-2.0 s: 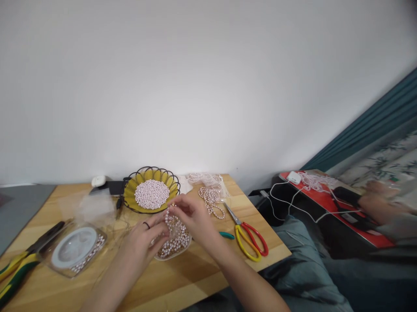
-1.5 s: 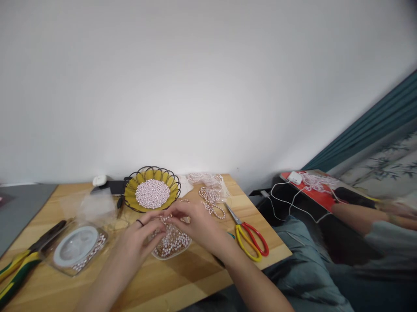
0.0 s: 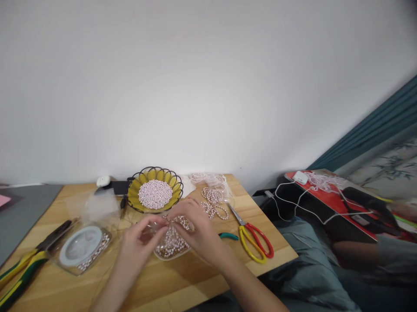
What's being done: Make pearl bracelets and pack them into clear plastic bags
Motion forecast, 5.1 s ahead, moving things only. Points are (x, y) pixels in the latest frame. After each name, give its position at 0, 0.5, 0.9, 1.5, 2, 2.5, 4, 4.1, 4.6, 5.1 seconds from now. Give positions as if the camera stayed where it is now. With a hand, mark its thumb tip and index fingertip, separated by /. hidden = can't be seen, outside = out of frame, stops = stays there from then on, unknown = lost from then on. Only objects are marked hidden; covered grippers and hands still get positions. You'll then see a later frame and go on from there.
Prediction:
pink pearl bracelet: (171, 235) (168, 239) (170, 243) (176, 257) (179, 268) (179, 251) hidden hidden hidden hidden
small clear plastic bag: (169, 237) (169, 238) (172, 241) (173, 257) (177, 274) (178, 250) hidden hidden hidden hidden
pink pearl bracelet: hidden (186, 206) (186, 206) (186, 206) (186, 206) (186, 206) (185, 206) (186, 204) (188, 209) (132, 242)
small clear plastic bag: hidden hidden hidden hidden hidden hidden (103, 206) (104, 204) (99, 201) (119, 214)
bunch of clear plastic bags: (101, 206) (101, 206) (101, 206) (101, 206) (101, 206) (101, 206) (102, 207) (104, 205) (99, 203) (117, 215)
left hand: (165, 228)/(164, 225) (159, 226)/(161, 222) (158, 229)/(166, 225) (151, 241)/(166, 234) (146, 248)/(155, 264) (167, 238)/(159, 233) (98, 206)/(90, 204) (96, 207)/(91, 202) (91, 203)/(88, 206) (104, 225)/(103, 227)
right hand: (172, 221)/(169, 220) (173, 222)/(175, 224) (179, 223)/(174, 221) (184, 226)/(187, 231) (188, 234)/(195, 247) (179, 236)/(177, 225) (192, 202)/(190, 203) (193, 199)/(192, 199) (192, 199)/(190, 200) (118, 221)/(126, 229)

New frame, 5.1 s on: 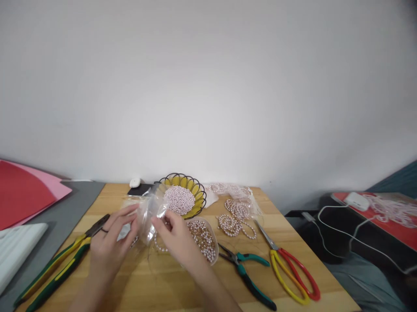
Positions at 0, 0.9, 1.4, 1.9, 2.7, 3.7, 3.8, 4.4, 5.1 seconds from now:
pink pearl bracelet: (162, 242) (148, 239) (158, 230) (159, 226) (157, 227) (170, 229) (188, 230) (194, 228) (196, 234)
small clear plastic bag: (151, 213) (131, 217) (136, 210) (138, 209) (147, 220) (149, 193) (171, 200) (176, 210) (187, 234)
bunch of clear plastic bags: (149, 214) (128, 219) (101, 207) (114, 211) (139, 223) (116, 206) (114, 205) (146, 225) (149, 252)
left hand: (139, 221)/(138, 222) (115, 216)/(112, 224) (79, 217)/(74, 230) (92, 224)/(85, 217) (137, 206)/(137, 200) unknown
right hand: (151, 220)/(157, 229) (132, 223)/(140, 226) (154, 211)/(152, 221) (156, 206)/(150, 216) (156, 212)/(140, 218) (175, 214)/(172, 210) (185, 209)/(183, 201) (196, 212)/(186, 211) (190, 221)/(186, 228)

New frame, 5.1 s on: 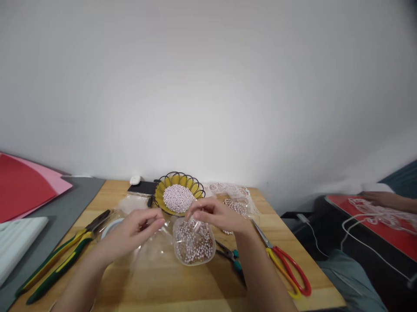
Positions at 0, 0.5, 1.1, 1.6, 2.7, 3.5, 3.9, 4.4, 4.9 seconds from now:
pink pearl bracelet: (195, 229) (230, 221) (216, 228) (194, 236) (194, 241) (210, 223) (205, 228) (196, 232) (194, 232)
small clear plastic bag: (187, 229) (216, 204) (201, 213) (183, 221) (185, 234) (185, 230) (190, 234) (193, 240) (194, 239)
bunch of clear plastic bags: (150, 245) (130, 232) (142, 214) (135, 205) stops
left hand: (164, 218)/(152, 234) (129, 202)/(121, 216) (139, 195)/(137, 198) (174, 217)/(174, 215) (182, 228)/(185, 215) (170, 222)/(169, 228) (180, 226)/(178, 231) (184, 236)/(186, 247) (182, 235)/(185, 245)
right hand: (190, 217)/(185, 224) (228, 197)/(214, 201) (208, 200)/(198, 206) (193, 209)/(186, 217) (191, 237)/(179, 228) (202, 217)/(197, 211) (212, 217)/(202, 222) (201, 216)/(188, 223) (194, 219)/(186, 226)

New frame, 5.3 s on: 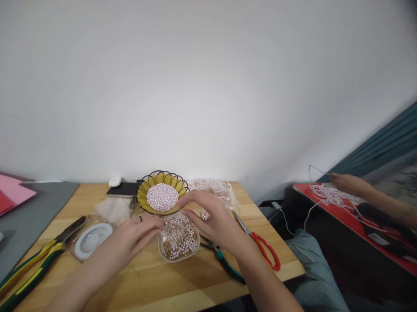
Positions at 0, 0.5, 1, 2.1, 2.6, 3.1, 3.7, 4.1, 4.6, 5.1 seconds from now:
pink pearl bracelet: (175, 227) (172, 231) (175, 244) (180, 251) (173, 257) (201, 190) hidden hidden hidden hidden
small clear plastic bag: (175, 231) (173, 232) (177, 242) (178, 249) (174, 256) (200, 190) hidden hidden hidden hidden
bunch of clear plastic bags: (113, 209) (113, 209) (113, 209) (113, 209) (113, 209) (119, 214) (123, 231) (121, 239) (132, 229) (120, 210)
small clear plastic bag: hidden hidden hidden hidden hidden (122, 217) (130, 228) (141, 226) (166, 216) (186, 204)
left hand: (158, 230)/(165, 232) (160, 223)/(157, 204) (165, 231)/(170, 228) (163, 252)/(171, 239) (160, 255)/(165, 261) (114, 210)/(112, 216) (121, 220)/(122, 218) (123, 231)/(122, 250) (119, 228)/(124, 229) (116, 201)/(119, 198)
right hand: (183, 212)/(177, 208) (181, 219)/(182, 225) (179, 226)/(174, 228) (198, 242)/(184, 253) (171, 246)/(167, 250) (201, 196)/(193, 186) (135, 208)/(134, 202) (147, 205)/(149, 209) (166, 195)/(172, 201) (186, 187)/(188, 190)

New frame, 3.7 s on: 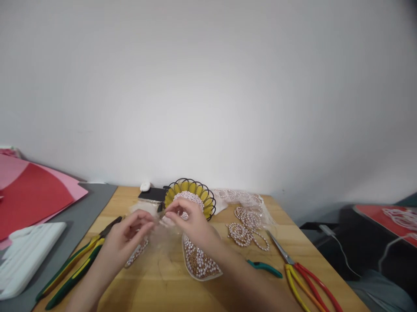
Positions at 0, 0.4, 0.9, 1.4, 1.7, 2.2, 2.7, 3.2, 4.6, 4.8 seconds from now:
bunch of clear plastic bags: (156, 237) (155, 244) (162, 235) (150, 213) (147, 211) stops
small clear plastic bag: (162, 234) (173, 234) (196, 227) (216, 217) (210, 226) (198, 232) (199, 238) (206, 242) stops
left hand: (154, 224)/(154, 222) (156, 236)/(154, 255) (151, 232)/(155, 234) (147, 204)/(149, 201) (170, 216)/(173, 211) (189, 223)/(189, 221) (191, 232)/(192, 233) (194, 235)/(196, 240) (194, 227)/(194, 233) (195, 227)/(195, 233)
right hand: (166, 214)/(165, 208) (178, 213)/(180, 217) (196, 204)/(202, 211) (217, 198)/(218, 201) (207, 205)/(211, 208) (199, 220)/(200, 217) (200, 218)/(204, 226) (207, 220)/(207, 222) (243, 221)/(243, 223) (249, 222)/(242, 220)

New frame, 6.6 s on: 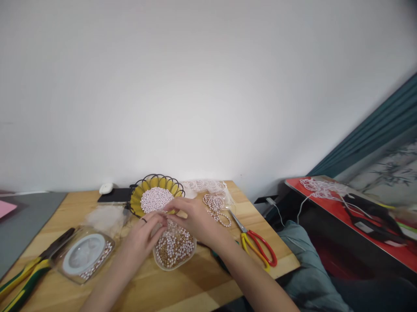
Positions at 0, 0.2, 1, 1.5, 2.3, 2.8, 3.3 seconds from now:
small clear plastic bag: (171, 235) (171, 234) (167, 236) (172, 242) (174, 258) (171, 250) (209, 177)
pink pearl bracelet: (171, 231) (171, 232) (168, 236) (171, 244) (173, 261) (168, 252) (209, 179)
left hand: (164, 226)/(166, 229) (162, 224)/(165, 227) (160, 219)/(152, 201) (155, 229)/(163, 223) (132, 241)/(146, 240) (164, 243)/(169, 249) (110, 224)/(113, 224)
right hand: (167, 214)/(164, 216) (172, 209)/(169, 211) (170, 218)/(174, 222) (178, 221)/(170, 218) (189, 232)/(181, 239) (174, 233)/(167, 235) (213, 175)/(206, 170)

